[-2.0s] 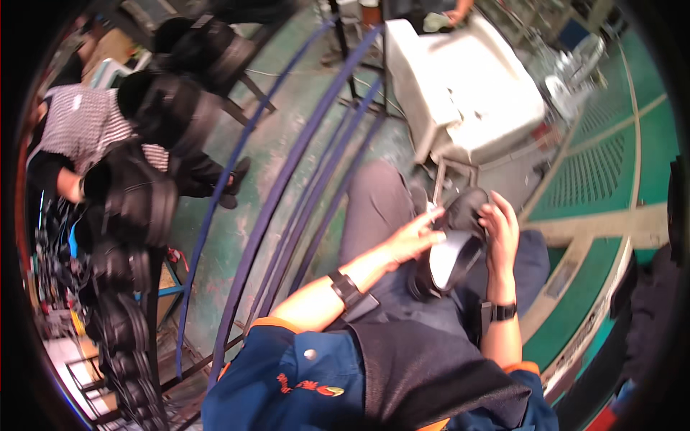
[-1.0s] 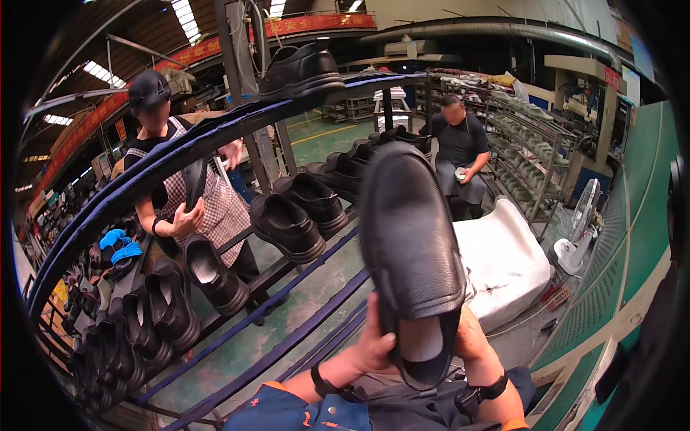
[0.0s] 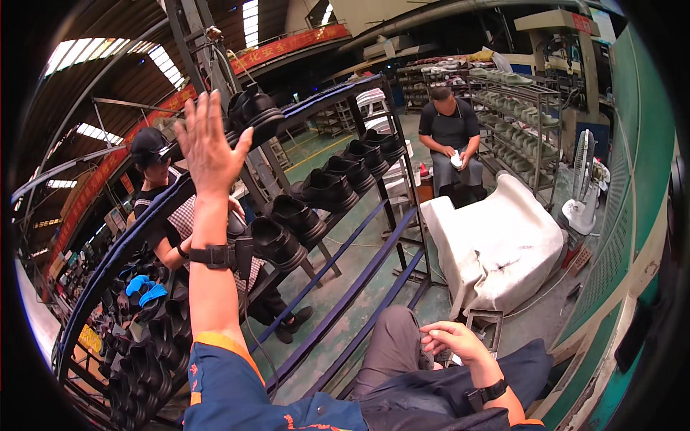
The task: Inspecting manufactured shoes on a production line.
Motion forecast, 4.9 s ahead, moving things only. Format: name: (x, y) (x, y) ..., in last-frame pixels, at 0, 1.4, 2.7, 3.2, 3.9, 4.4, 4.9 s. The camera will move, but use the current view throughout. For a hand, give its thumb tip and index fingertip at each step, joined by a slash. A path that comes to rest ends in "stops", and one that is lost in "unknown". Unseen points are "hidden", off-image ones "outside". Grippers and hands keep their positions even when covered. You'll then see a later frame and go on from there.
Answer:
black leather loafer: (256, 112) (449, 291) (256, 111) (245, 136) stops
black leather loafer: (223, 294) (223, 294) (223, 294) (223, 294) (236, 261) (294, 277) (424, 342)
left hand: (247, 128)/(218, 90) (395, 344)/(392, 321) (280, 120)/(273, 90) (388, 316)/(392, 296) (251, 268)/(241, 250) (358, 340)/(373, 363) (420, 306)/(419, 274)
right hand: (433, 333)/(423, 331) (464, 326)/(449, 305) (416, 353)/(411, 350) (427, 354)/(422, 351) (427, 359)/(426, 354) (426, 343)/(418, 339) (452, 315)/(431, 311)

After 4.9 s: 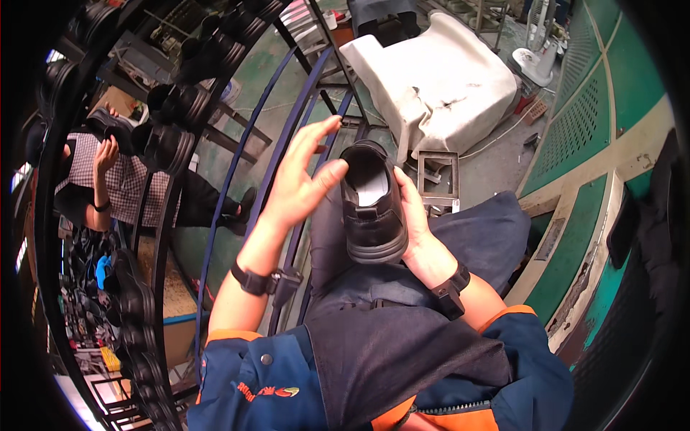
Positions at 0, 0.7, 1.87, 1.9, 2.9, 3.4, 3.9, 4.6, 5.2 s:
black leather loafer: (371, 203) (360, 218) (362, 213) (363, 213) (110, 200) (132, 216) hidden hidden hidden
left hand: (346, 165)/(336, 119) (341, 158)/(346, 164) (329, 151)/(345, 161) (327, 149)/(343, 157) (241, 258)/(191, 275) (158, 204)/(127, 202) (270, 183)/(264, 164) (337, 163)/(336, 156) (344, 156)/(339, 152)
right hand: (398, 167)/(368, 166) (380, 179)/(353, 183) (383, 177)/(348, 187) (384, 177)/(349, 187) (408, 163)/(388, 165) (401, 173)/(384, 175) (381, 197)/(382, 186) (404, 112)/(395, 101) unknown

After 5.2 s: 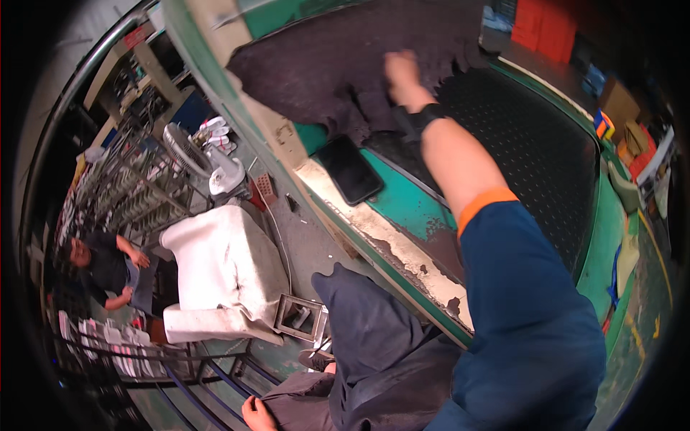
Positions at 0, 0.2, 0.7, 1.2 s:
black shoe on green last: hidden (390, 92) (380, 91) (370, 90)
right hand: (390, 56)/(399, 53) (329, 60)/(326, 52) (342, 89)/(336, 85) (364, 110)/(380, 87)

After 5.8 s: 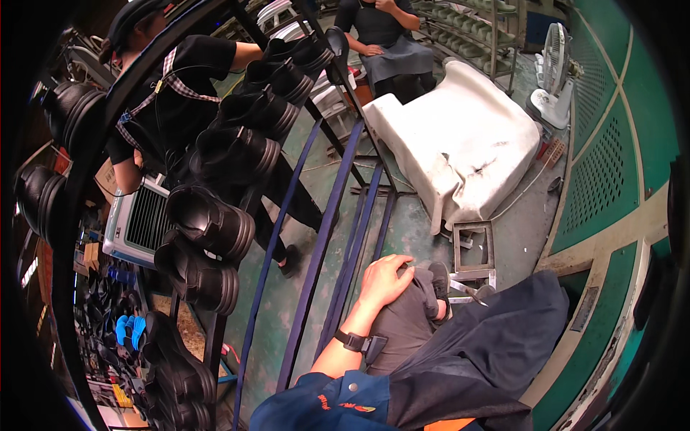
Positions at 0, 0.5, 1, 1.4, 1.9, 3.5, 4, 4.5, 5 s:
black leather loafer: (41, 200) (41, 200) (41, 200) (41, 200) (41, 200) (41, 200) (41, 200) (41, 200) (75, 161)
black leather loafer: (75, 113) (75, 113) (75, 113) (75, 113) (75, 113) (75, 113) (75, 113) (75, 113) (105, 101)
left hand: (413, 270)/(411, 259) (404, 259)/(401, 250) (405, 258)/(401, 250) (401, 258)/(399, 249) (407, 267)/(405, 258) (419, 265)/(416, 254) (408, 266)/(406, 257) (295, 290)/(273, 253) (78, 90)/(69, 99)

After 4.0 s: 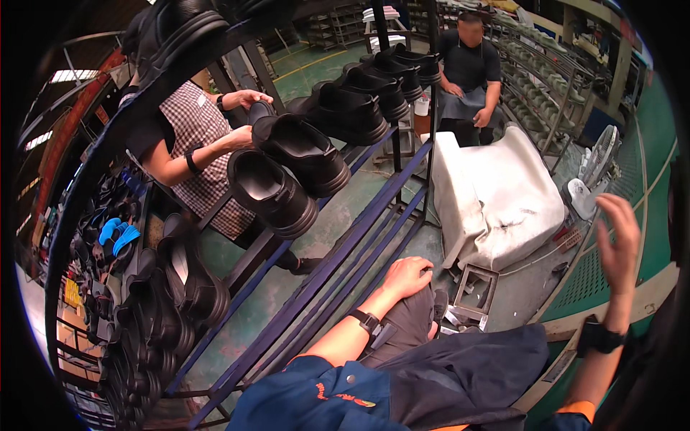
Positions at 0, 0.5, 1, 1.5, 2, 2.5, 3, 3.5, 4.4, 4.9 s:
black leather loafer: (179, 34) (179, 34) (199, 35) (453, 233) (318, 217) (308, 233) (312, 238) (320, 242) stops
black leather loafer: (257, 8) (257, 8) (255, 8) (509, 313) (366, 195) (346, 209) (346, 215) stops
left hand: (431, 275)/(432, 267) (378, 235)/(388, 193) outside (506, 373)/(473, 304) (382, 206)/(361, 207) (356, 236)/(352, 225) (359, 233)/(355, 221) (374, 239)/(370, 221) (461, 308)/(467, 302) (540, 378)/(562, 372)
right hand: (607, 229)/(605, 207) (514, 315)/(514, 311) (494, 318)/(496, 311) (496, 320)/(498, 314) (496, 323)/(498, 316) (494, 330)/(496, 324) (494, 334)/(496, 328) (540, 306)/(543, 300) unknown

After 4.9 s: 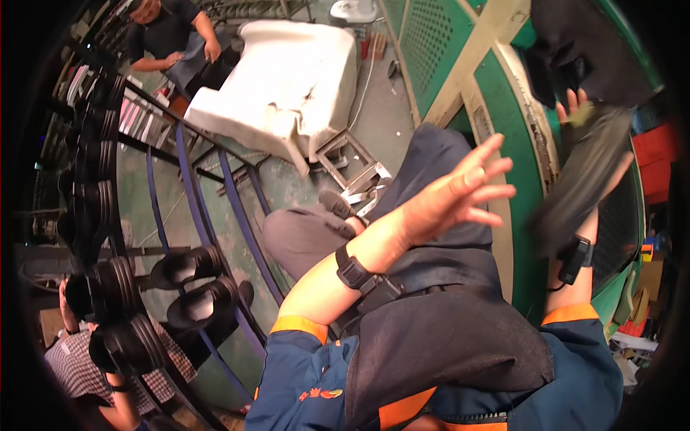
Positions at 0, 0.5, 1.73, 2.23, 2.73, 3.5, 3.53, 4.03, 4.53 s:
black shoe on green last: (580, 178) (394, 217) (385, 217) (390, 216) (389, 221) (395, 196) (397, 194) (388, 211) (398, 207)
left hand: (479, 185)/(493, 146) (371, 231)/(392, 225) (369, 225)/(384, 218) (364, 152)/(377, 154) (367, 163)/(378, 161) (358, 180)/(376, 175) (360, 190)/(381, 187) (364, 217)/(398, 209) (379, 224)/(406, 216)
right hand: (625, 141)/(596, 99) (400, 153)/(391, 158) (370, 150)/(365, 165) (377, 148)/(366, 160) (374, 160)/(365, 169) (380, 123)/(367, 140) (381, 120)/(367, 136) (369, 135)/(358, 150) (374, 136)/(363, 139)

